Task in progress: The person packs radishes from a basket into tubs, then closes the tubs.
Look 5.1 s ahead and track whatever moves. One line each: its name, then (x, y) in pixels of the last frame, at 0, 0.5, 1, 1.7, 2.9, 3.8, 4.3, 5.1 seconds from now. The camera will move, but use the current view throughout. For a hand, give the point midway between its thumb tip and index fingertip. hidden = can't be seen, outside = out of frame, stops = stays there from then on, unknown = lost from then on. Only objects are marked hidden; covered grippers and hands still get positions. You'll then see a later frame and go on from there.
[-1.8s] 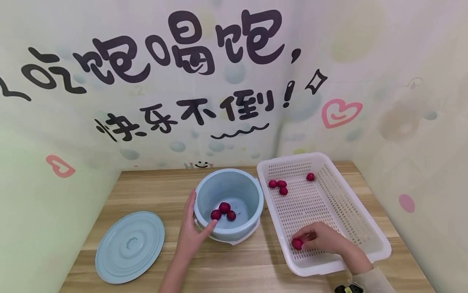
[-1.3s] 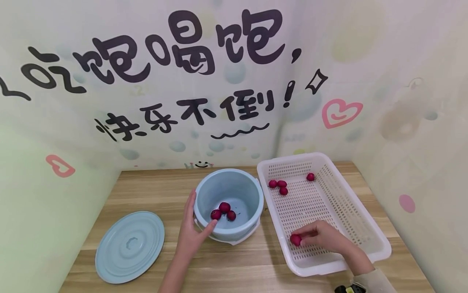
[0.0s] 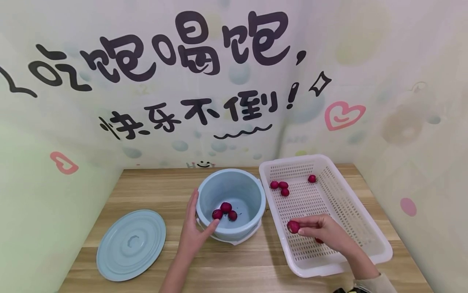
red radish: (293, 226) (287, 221) (281, 215) (266, 207) (220, 219) stops
right hand: (294, 226) (288, 221) (282, 216) (266, 207) (280, 209) (301, 212) (310, 215) (317, 222)

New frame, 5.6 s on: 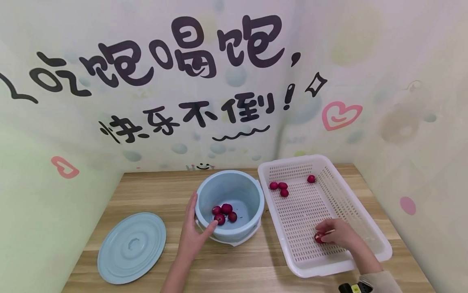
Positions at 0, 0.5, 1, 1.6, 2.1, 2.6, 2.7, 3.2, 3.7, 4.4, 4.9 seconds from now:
red radish with white patch: (320, 238) (318, 238) (314, 234) (310, 228) (301, 219) (283, 204) (280, 201) (263, 193) (227, 227) hidden hidden
right hand: (318, 234) (317, 234) (314, 231) (310, 225) (301, 216) (283, 201) (280, 199) (264, 191) (266, 189) (282, 181) (287, 179)

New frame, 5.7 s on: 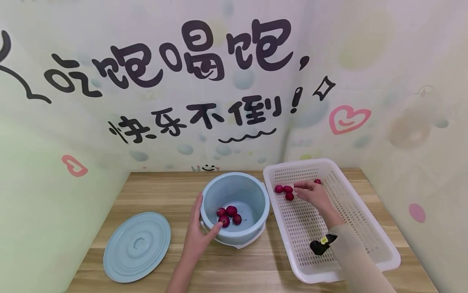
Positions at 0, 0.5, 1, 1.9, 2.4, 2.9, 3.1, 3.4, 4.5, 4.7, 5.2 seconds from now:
red radish: (290, 197) (289, 197) (289, 196) (292, 192) (293, 190) (291, 188) (289, 188) (284, 187) (264, 190) (261, 191) (231, 231)
right hand: (294, 186) (290, 195) (289, 197) (294, 191) (294, 189) (292, 187) (290, 186) (285, 185) (264, 187) stops

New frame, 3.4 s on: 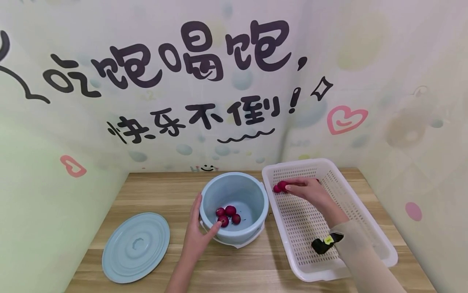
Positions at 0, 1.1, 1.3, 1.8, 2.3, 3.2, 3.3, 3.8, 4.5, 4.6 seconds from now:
red radish: (283, 186) (263, 188) (261, 189) (231, 229) stops
right hand: (284, 184) (263, 187) (261, 188) (264, 186) (273, 182) (286, 179) (287, 179) (292, 184) (286, 190) (286, 190)

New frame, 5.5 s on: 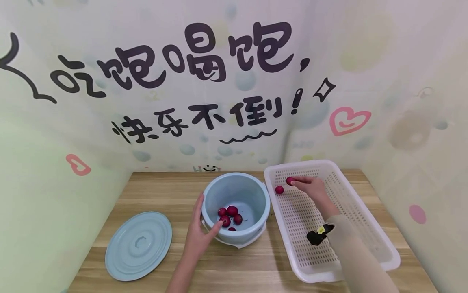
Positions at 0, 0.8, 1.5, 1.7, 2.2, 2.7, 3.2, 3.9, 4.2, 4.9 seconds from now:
red radish: (290, 181) (275, 181) (263, 190) (259, 197) (245, 213) stops
right hand: (291, 180) (276, 179) (264, 189) (264, 190) (270, 185) (277, 182) (282, 182) (282, 186) (280, 189) (280, 190)

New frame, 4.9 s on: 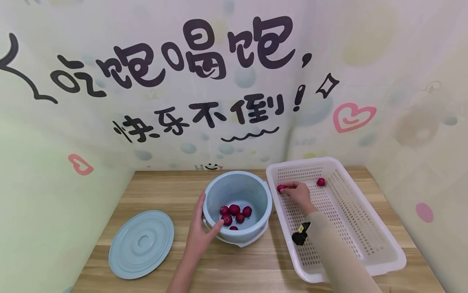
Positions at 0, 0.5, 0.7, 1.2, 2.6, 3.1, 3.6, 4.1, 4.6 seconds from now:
red radish: (282, 188) (286, 186) (287, 184) (284, 179) (265, 189) (256, 219) stops
right hand: (282, 188) (286, 186) (288, 184) (286, 178) (267, 188) (266, 190) (273, 187) (279, 184) (286, 180)

